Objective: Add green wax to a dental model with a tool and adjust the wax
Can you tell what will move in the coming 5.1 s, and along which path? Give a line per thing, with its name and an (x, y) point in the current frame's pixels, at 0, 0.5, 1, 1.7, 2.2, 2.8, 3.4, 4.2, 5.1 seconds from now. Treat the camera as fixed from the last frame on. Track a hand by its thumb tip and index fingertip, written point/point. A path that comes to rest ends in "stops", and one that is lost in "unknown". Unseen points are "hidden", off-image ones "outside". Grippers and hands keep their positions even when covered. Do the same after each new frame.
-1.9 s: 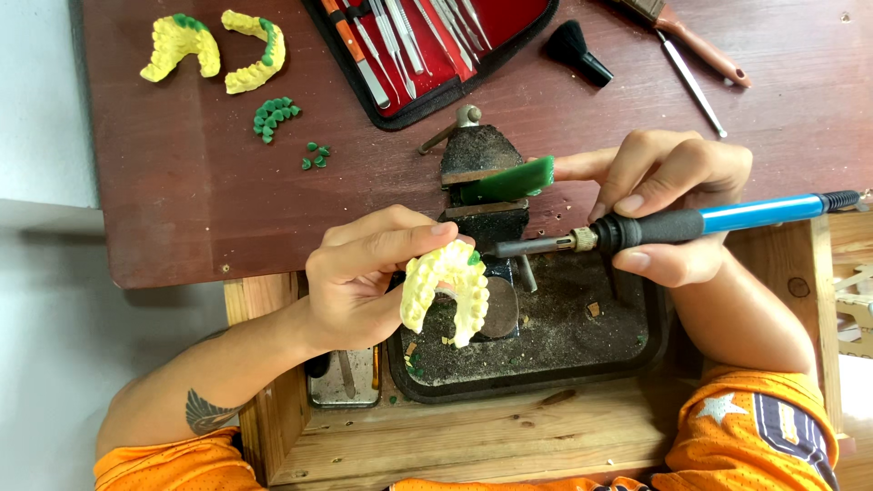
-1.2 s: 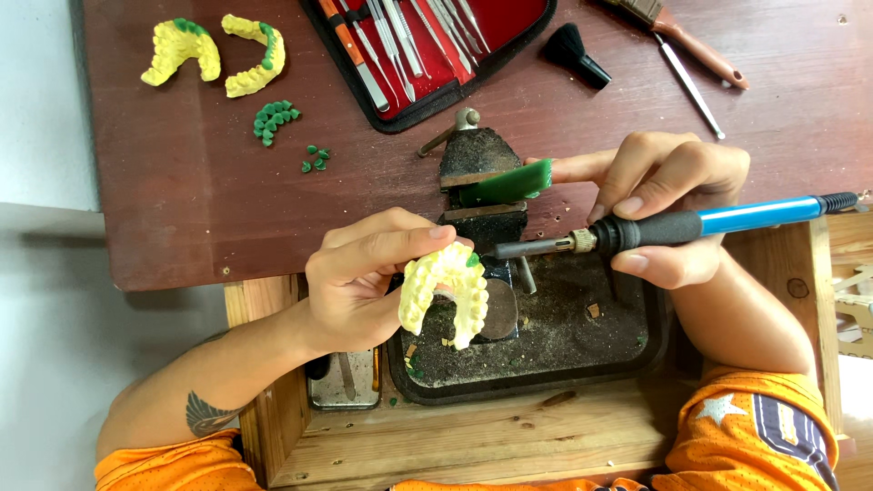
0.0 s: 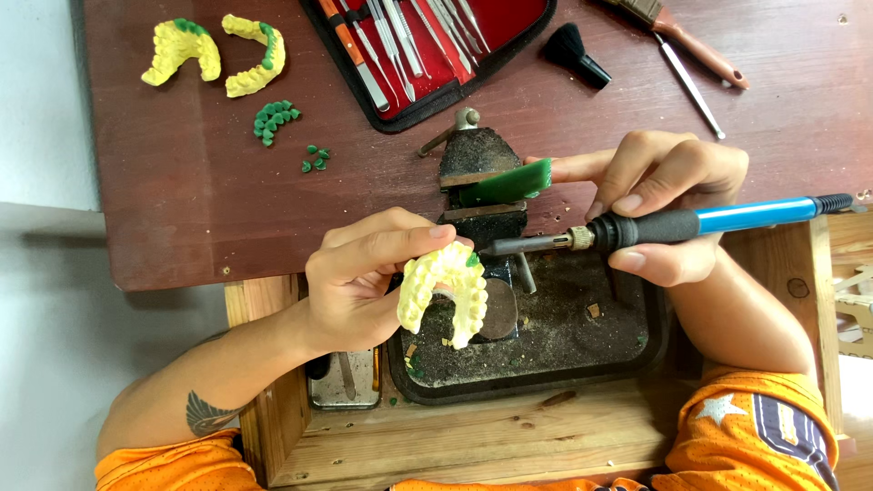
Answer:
blue and black soldering iron: (664, 226) (662, 229) (661, 228) (662, 228) (664, 226) (661, 229) (663, 227) (661, 228) (759, 174)
right hand: (623, 254)/(641, 212) (621, 257)/(639, 216) (619, 257)/(637, 216) (619, 256)/(636, 215) (620, 256)/(640, 214) (618, 258)/(635, 217) (621, 256)/(638, 214) (619, 256)/(635, 218) (718, 198)/(746, 144)

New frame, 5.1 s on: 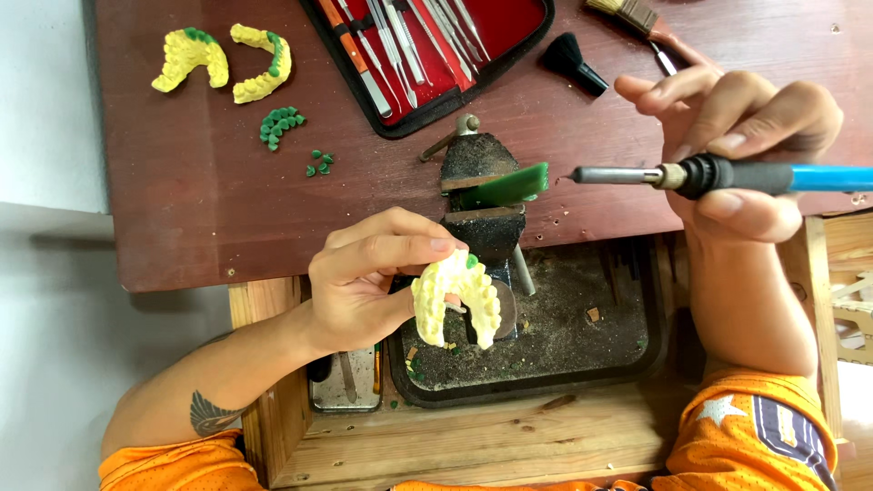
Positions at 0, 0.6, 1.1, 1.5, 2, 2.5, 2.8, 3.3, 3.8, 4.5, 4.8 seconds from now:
blue and black soldering iron: (750, 177) (739, 175) (740, 174) (682, 227) (662, 236) stops
left hand: (441, 287)/(446, 252) (444, 284)/(445, 250) (441, 287)/(445, 249) (442, 289)/(443, 254) (439, 271)/(446, 236) (437, 276)/(445, 231) stops
right hand: (711, 201)/(737, 149) (698, 198)/(724, 151) (703, 199)/(725, 148) (643, 252)/(659, 209) (621, 261)/(634, 222) stops

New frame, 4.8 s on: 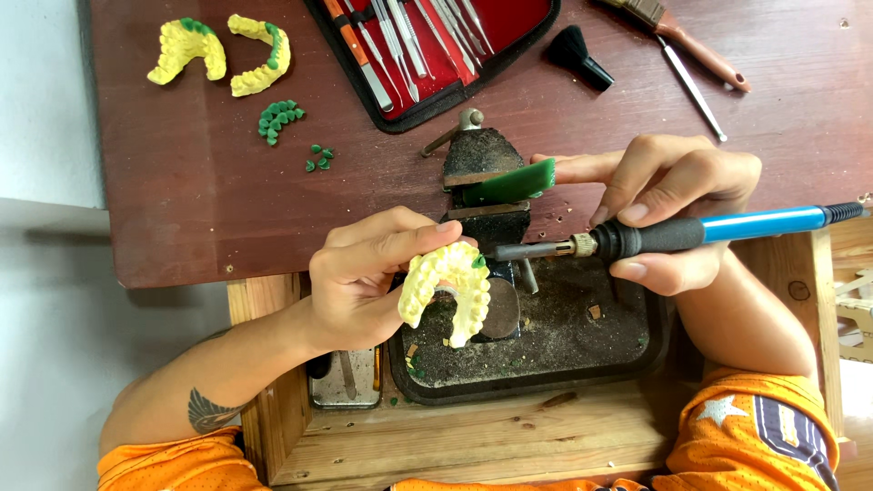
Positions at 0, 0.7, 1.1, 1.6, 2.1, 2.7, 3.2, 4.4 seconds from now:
yellow dental model with a green wax spot: (446, 280) (447, 280) (448, 280) (463, 294) stops
blue and black soldering iron: (668, 235) (670, 234) (671, 233) (671, 233) (669, 235) (671, 232) (670, 230) (704, 215)
left hand: (441, 277)/(449, 226) (442, 277)/(448, 229) (442, 277)/(448, 229) (444, 297)/(451, 258) stops
right hand: (623, 262)/(644, 223) (626, 261)/(642, 220) (625, 260)/(647, 221) (628, 260)/(646, 218) (624, 261)/(646, 223) (625, 259)/(642, 220) (625, 255)/(643, 217) (677, 249)/(677, 198)

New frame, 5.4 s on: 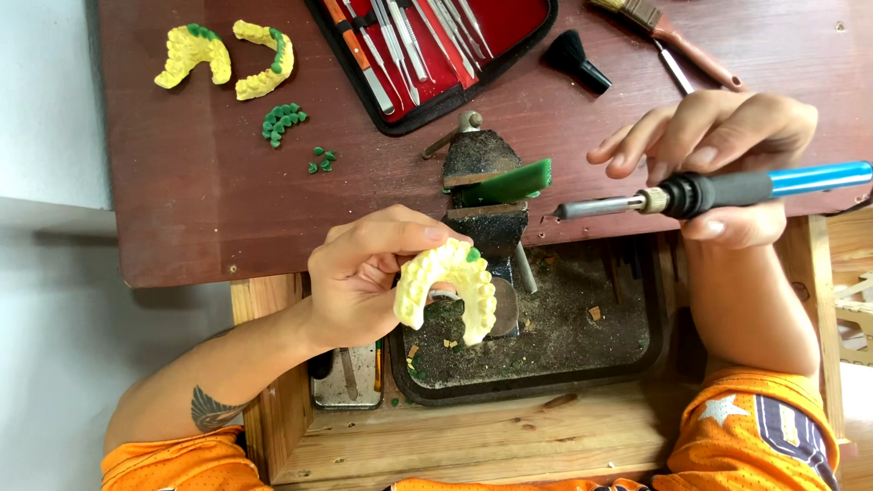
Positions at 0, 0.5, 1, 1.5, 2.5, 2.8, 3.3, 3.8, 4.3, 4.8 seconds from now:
blue and black soldering iron: (733, 190) (749, 168) (738, 160) (735, 161) (691, 217) (667, 228) stops
right hand: (700, 230)/(707, 167) (712, 200)/(722, 145) (701, 193)/(715, 140) (698, 195)/(715, 139) (656, 249)/(665, 198) (634, 257)/(641, 214) (624, 258)/(641, 217) (616, 260)/(633, 223) stops

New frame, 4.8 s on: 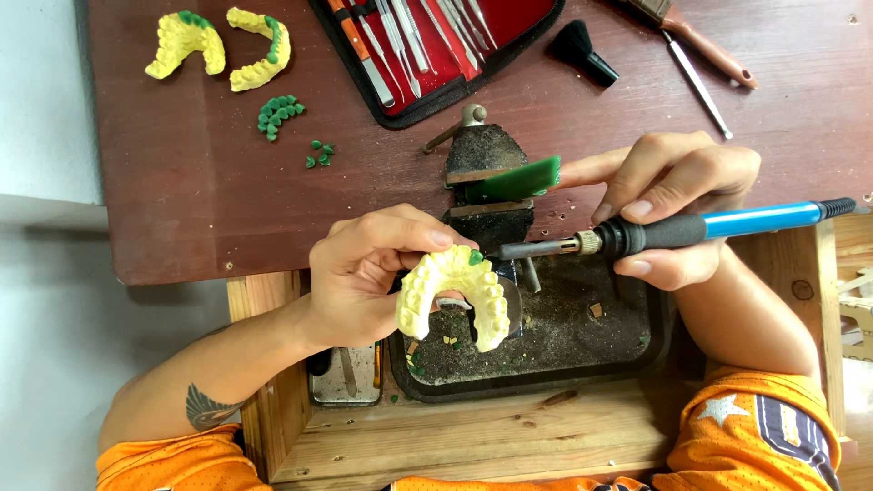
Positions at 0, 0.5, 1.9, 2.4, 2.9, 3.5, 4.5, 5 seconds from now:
yellow dental model with a green wax spot: (453, 285) (452, 284) (449, 284) (442, 285) (442, 289) (429, 276) stops
left hand: (450, 303)/(445, 243) (452, 305)/(444, 243) (445, 296)/(452, 237) (436, 283)/(453, 238) (438, 285)/(455, 258) (446, 280)/(448, 219) (428, 273)/(437, 242) (424, 272)/(434, 237)
right hand: (627, 259)/(643, 221) (629, 256)/(646, 217) (647, 256)/(660, 209) (648, 258)/(663, 206) (650, 258)/(661, 210) stops

